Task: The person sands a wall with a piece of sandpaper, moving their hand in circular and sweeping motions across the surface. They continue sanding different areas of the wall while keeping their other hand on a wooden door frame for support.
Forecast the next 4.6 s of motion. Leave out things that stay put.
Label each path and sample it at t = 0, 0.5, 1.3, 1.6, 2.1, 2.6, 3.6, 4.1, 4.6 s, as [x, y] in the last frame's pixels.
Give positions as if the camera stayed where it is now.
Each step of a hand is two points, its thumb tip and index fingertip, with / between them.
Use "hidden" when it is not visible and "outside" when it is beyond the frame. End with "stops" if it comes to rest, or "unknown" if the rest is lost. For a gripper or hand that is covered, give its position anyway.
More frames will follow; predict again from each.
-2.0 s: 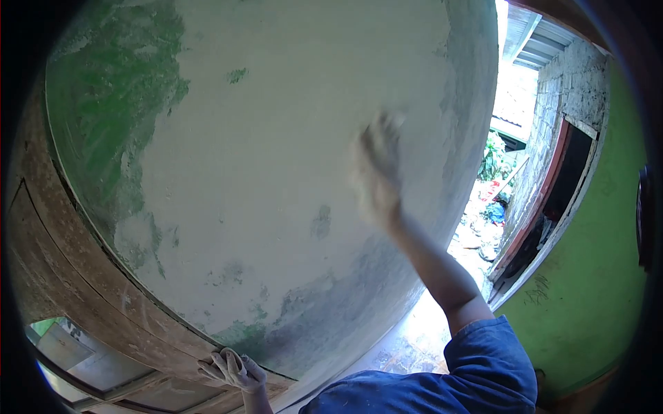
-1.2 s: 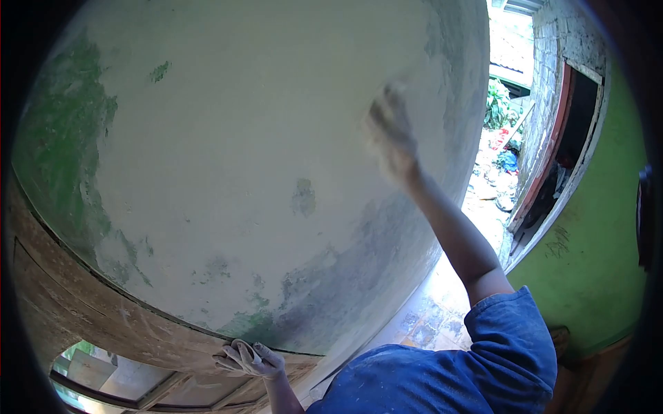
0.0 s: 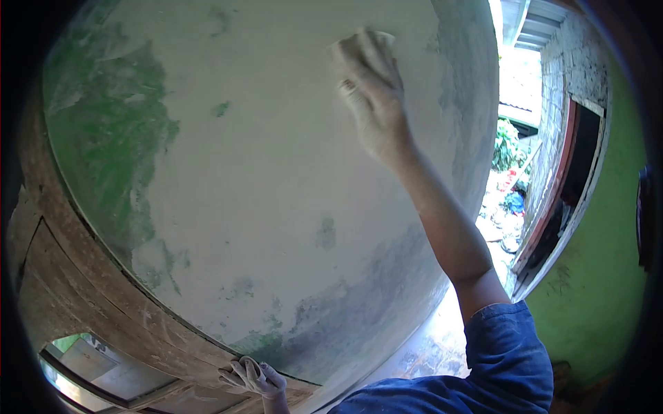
folded dusty sandpaper piece: [362, 48] [362, 6] [298, 211] [363, 48] [331, 72] [308, 102] [292, 122] [334, 86] [357, 46]
right hand: [335, 99]/[323, 64] [339, 51]/[319, 22] [311, 219]/[279, 226] [340, 97]/[327, 71] [330, 122]/[308, 111] [312, 151]/[294, 135] [294, 168]/[265, 154] [326, 138]/[310, 110] [341, 94]/[326, 64]

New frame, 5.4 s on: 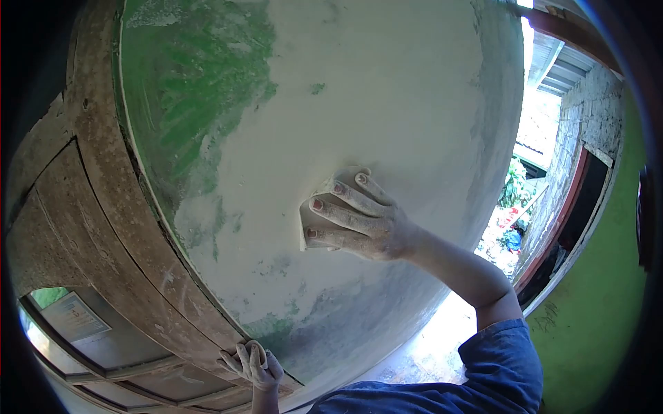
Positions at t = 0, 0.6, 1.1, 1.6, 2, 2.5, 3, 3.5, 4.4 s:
folded dusty sandpaper piece: [326, 215] [361, 171] [341, 187] [355, 179] [322, 207] [321, 209] [386, 155] [402, 319] [405, 325]
pale sandpaper sheet: [256, 354] [256, 352] [256, 352] [257, 353] [257, 353] [258, 353] [256, 355] [219, 282] [370, 210]
left hand: [264, 354]/[252, 345] [264, 352]/[253, 344] [266, 352]/[253, 343] [265, 352]/[253, 344] [264, 353]/[253, 345] [265, 354]/[253, 345] [265, 355]/[253, 344] [226, 292]/[225, 251] [350, 206]/[379, 196]
right hand: [338, 215]/[321, 208] [368, 180]/[356, 171] [356, 187]/[336, 183] [365, 182]/[350, 178] [338, 200]/[321, 194] [340, 206]/[325, 192] [365, 195]/[359, 171] [400, 329]/[399, 315] [405, 333]/[405, 322]

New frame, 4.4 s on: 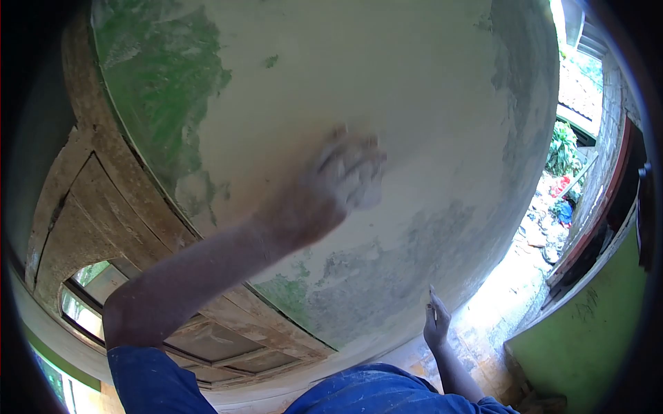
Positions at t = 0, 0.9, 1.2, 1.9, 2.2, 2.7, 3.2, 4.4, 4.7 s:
folded dusty sandpaper piece: [431, 296] [422, 305] [426, 307] [425, 308] [424, 309] [419, 307] [416, 307] [412, 309] [410, 307]
pale sandpaper sheet: [363, 171] outside outside outside [227, 1] outside outside [259, 20] [277, 46]
left hand: [340, 167]/[373, 155] [264, 8]/outside outside outside [210, 12]/outside outside outside [243, 36]/[286, 4] [249, 50]/[285, 17]
right hand: [430, 306]/[431, 293] [428, 308]/[427, 298] [431, 308]/[432, 299] [432, 309]/[432, 301] [431, 309]/[431, 301] [426, 309]/[425, 301] [424, 308]/[422, 300] stops

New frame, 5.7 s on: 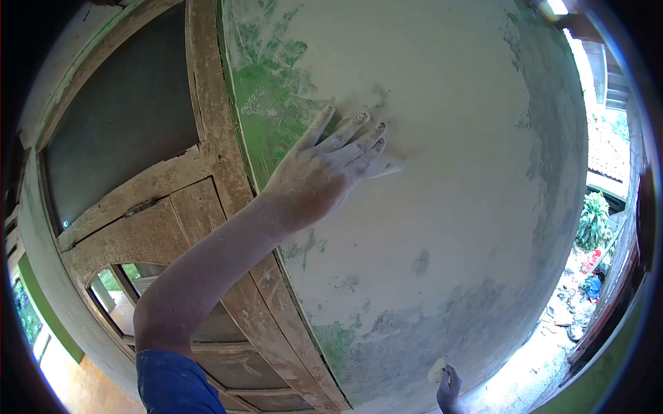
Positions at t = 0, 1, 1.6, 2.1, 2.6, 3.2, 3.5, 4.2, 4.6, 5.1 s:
folded dusty sandpaper piece: [438, 371] [437, 372] [434, 372] [433, 372] [431, 372] [434, 375] [432, 374] [440, 350] [460, 108] [421, 66]
pale sandpaper sheet: [381, 165] [355, 108] [358, 129] [340, 113] [323, 74] [331, 101] [346, 128] [263, 45] [249, 53] [252, 55]
left hand: [353, 152]/[385, 133] [334, 116]/[361, 101] [332, 126]/[356, 110] [320, 107]/[340, 95] [315, 88]/[347, 81] [319, 105]/[338, 92] [328, 126]/[350, 116] [255, 65]/[264, 33] [239, 72]/[245, 35] [238, 76]/[239, 44]
right hand: [445, 371]/[443, 365] [445, 372]/[443, 367] [443, 371]/[441, 366] [441, 371]/[439, 365] [440, 371]/[438, 366] [444, 373]/[441, 367] [442, 372]/[439, 367] [453, 350]/[451, 342] [458, 129]/[451, 117] [401, 71]/[405, 55]

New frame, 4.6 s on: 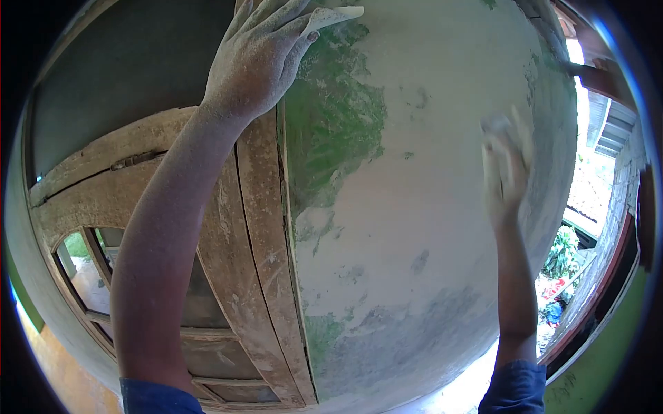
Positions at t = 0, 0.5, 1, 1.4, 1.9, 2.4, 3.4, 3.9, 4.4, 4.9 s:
folded dusty sandpaper piece: [498, 130] [464, 83] [365, 120] [443, 42] [446, 41] [436, 18] [483, 27] [438, 19] [466, 105] [476, 168]
pale sandpaper sheet: [331, 17] [331, 19] [321, 27] [320, 29] [318, 31] [324, 17] [283, 19] hidden hidden hidden
left hand: [314, 30]/outside [310, 35]/[319, 4] [309, 40]/[314, 8] [308, 39]/[309, 11] [309, 40]/[309, 11] [303, 37]/[303, 9] [286, 23]/outside [285, 18]/outside [283, 22]/outside [296, 26]/[295, 8]
right hand: [493, 147]/[489, 135] [446, 82]/[452, 70] [365, 156]/[355, 150] [429, 61]/[418, 46] [429, 63]/[423, 45] [428, 30]/[424, 18] [474, 21]/[480, 19] [436, 23]/[436, 7] [464, 110]/[458, 93] [470, 178]/[469, 161]

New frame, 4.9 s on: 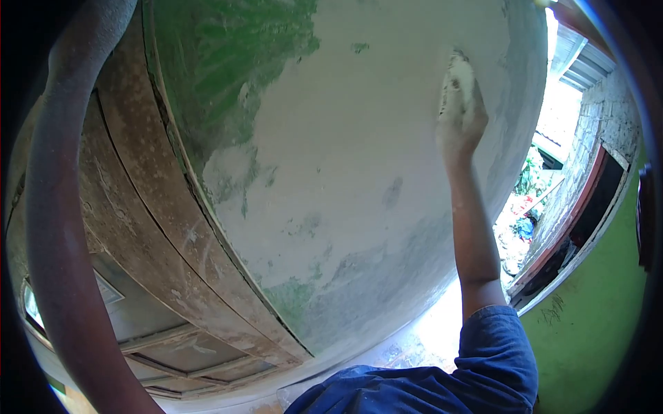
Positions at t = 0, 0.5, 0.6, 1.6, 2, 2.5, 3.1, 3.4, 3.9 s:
folded dusty sandpaper piece: [456, 70] [441, 92] [410, 117] [372, 199] [396, 146] [459, 156] [405, 209] [424, 189] [415, 145]
right hand: [449, 83]/[446, 62] [430, 111]/[423, 90] [401, 144]/[394, 121] [367, 210]/[357, 195] [385, 171]/[385, 158] [446, 167]/[447, 149] [391, 227]/[397, 204] [404, 202]/[407, 183] [384, 176]/[395, 145]

